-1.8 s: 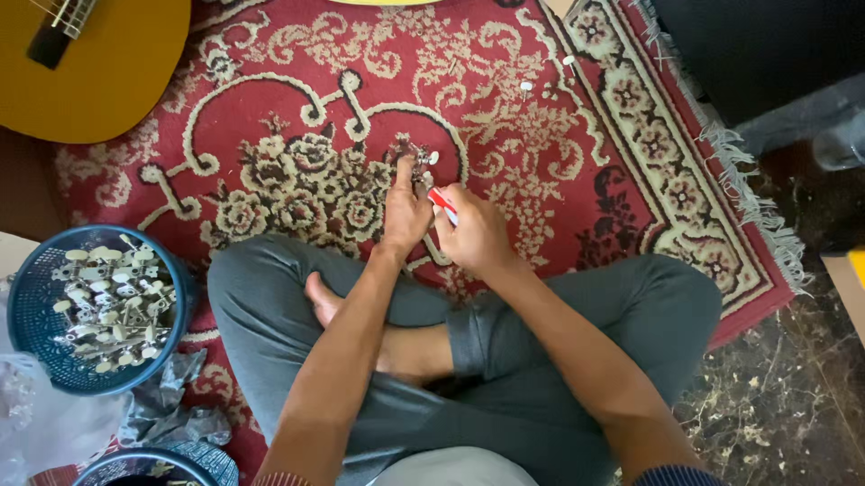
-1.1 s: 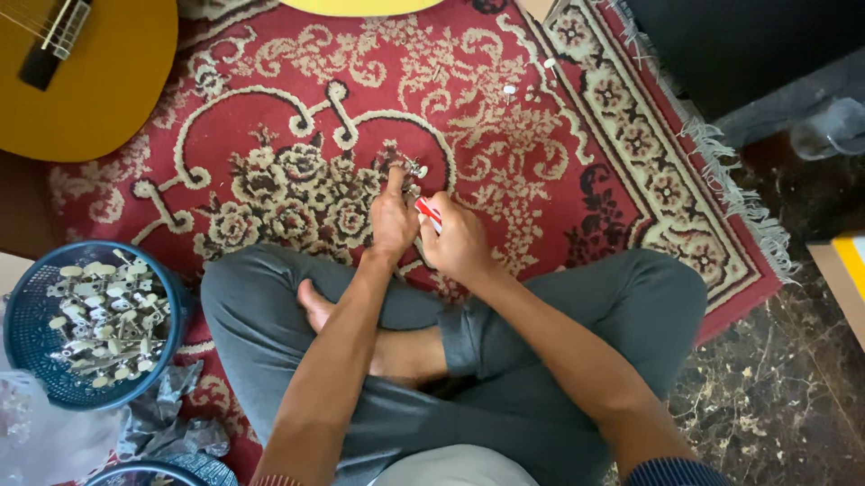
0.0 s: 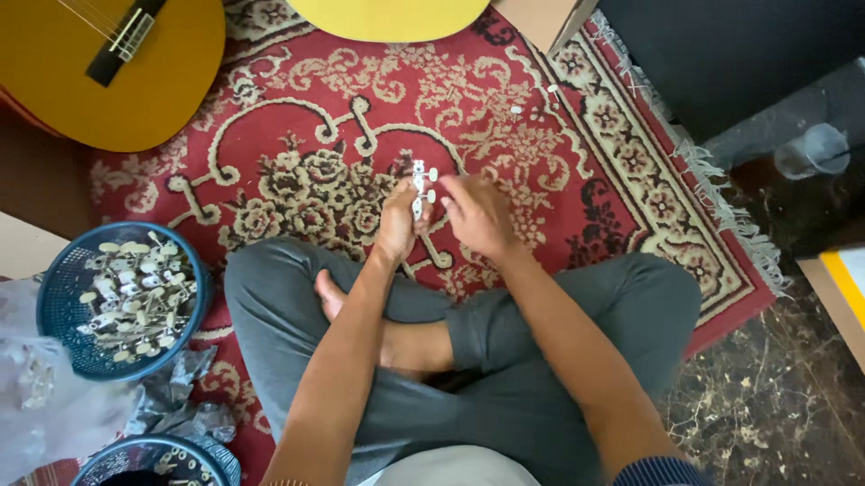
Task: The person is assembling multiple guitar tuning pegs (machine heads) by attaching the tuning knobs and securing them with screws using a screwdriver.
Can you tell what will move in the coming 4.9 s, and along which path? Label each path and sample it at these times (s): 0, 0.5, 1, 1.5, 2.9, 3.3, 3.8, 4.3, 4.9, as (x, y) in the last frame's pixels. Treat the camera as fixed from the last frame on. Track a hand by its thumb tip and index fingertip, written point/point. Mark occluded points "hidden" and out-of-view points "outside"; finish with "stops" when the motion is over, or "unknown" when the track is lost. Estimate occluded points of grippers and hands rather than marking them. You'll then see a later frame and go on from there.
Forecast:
left hand: (413, 186)/(427, 181) (420, 197)/(431, 177) (434, 209)/(434, 180) (427, 206)/(434, 177) (427, 204)/(433, 178) (429, 205)/(439, 185) (424, 206)/(434, 185) stops
right hand: (444, 200)/(440, 183) (438, 206)/(426, 199) (448, 203)/(441, 214) (441, 199)/(439, 201) (435, 208)/(435, 199) (443, 193)/(444, 216) (444, 203)/(439, 201) stops

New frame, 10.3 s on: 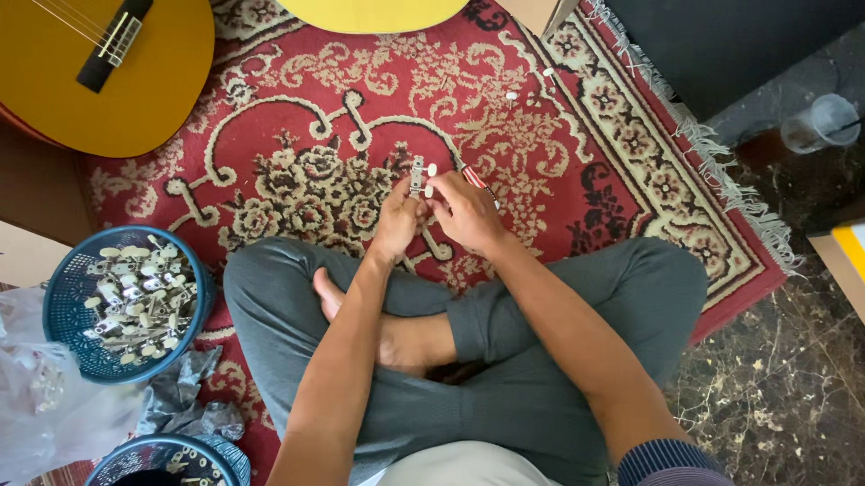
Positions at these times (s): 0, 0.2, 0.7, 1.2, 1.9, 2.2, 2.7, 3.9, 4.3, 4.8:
right hand: (429, 204)/(428, 187) (435, 197)/(431, 190) (432, 200)/(431, 186) (436, 189)/(429, 207) (436, 190)/(432, 199) (435, 196)/(435, 193) (434, 192)/(433, 200) (436, 187)/(431, 205) (450, 171)/(443, 173) (445, 178)/(441, 183)

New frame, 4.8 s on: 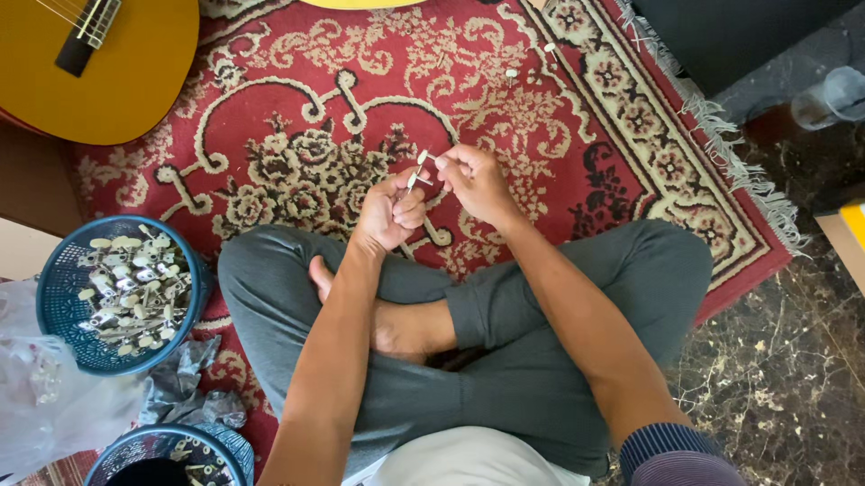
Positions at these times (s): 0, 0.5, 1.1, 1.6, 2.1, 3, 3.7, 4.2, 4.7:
left hand: (408, 178)/(428, 171) (408, 177)/(423, 176) (402, 176)/(414, 172) (408, 175)/(422, 178) (424, 180)/(436, 181) (429, 185)/(442, 179) (422, 183)/(435, 181) stops
right hand: (442, 162)/(437, 167) (442, 165)/(437, 173) (425, 183)/(419, 188) (433, 170)/(430, 156) (437, 174)/(437, 158) (449, 163)/(450, 184) (450, 166)/(447, 169) stops

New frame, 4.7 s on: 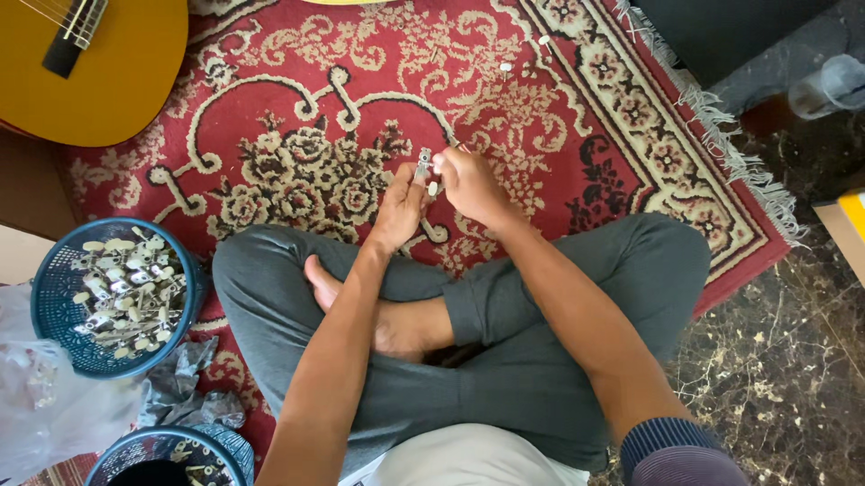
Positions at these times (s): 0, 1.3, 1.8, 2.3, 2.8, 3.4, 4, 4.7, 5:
right hand: (440, 162)/(442, 171) (432, 169)/(434, 160) (434, 159)/(435, 156) (440, 154)/(436, 181) (432, 168)/(437, 163) (429, 162)/(434, 147) (440, 158)/(437, 180) (430, 164)/(434, 169) (443, 154)/(439, 169)

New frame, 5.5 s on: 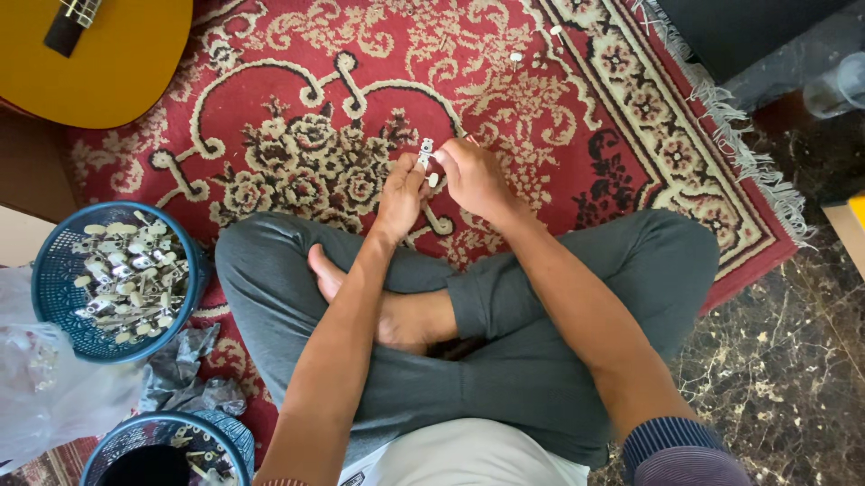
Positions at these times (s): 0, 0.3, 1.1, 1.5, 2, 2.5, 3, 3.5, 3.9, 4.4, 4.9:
left hand: (418, 164)/(431, 168) (418, 165)/(431, 169) (425, 164)/(438, 169) (418, 163)/(432, 166) (422, 167)/(434, 171) (421, 164)/(433, 168) (415, 171)/(423, 148) (424, 172)/(432, 143) (431, 179)/(440, 150) stops
right hand: (438, 156)/(443, 161) (438, 153)/(439, 150) (448, 142)/(449, 178) (440, 161)/(443, 153) (449, 147)/(444, 173) (442, 148)/(447, 160) (431, 173)/(422, 158) (436, 169)/(429, 157) (449, 166)/(445, 181) (443, 162)/(442, 185) (441, 165)/(442, 187)

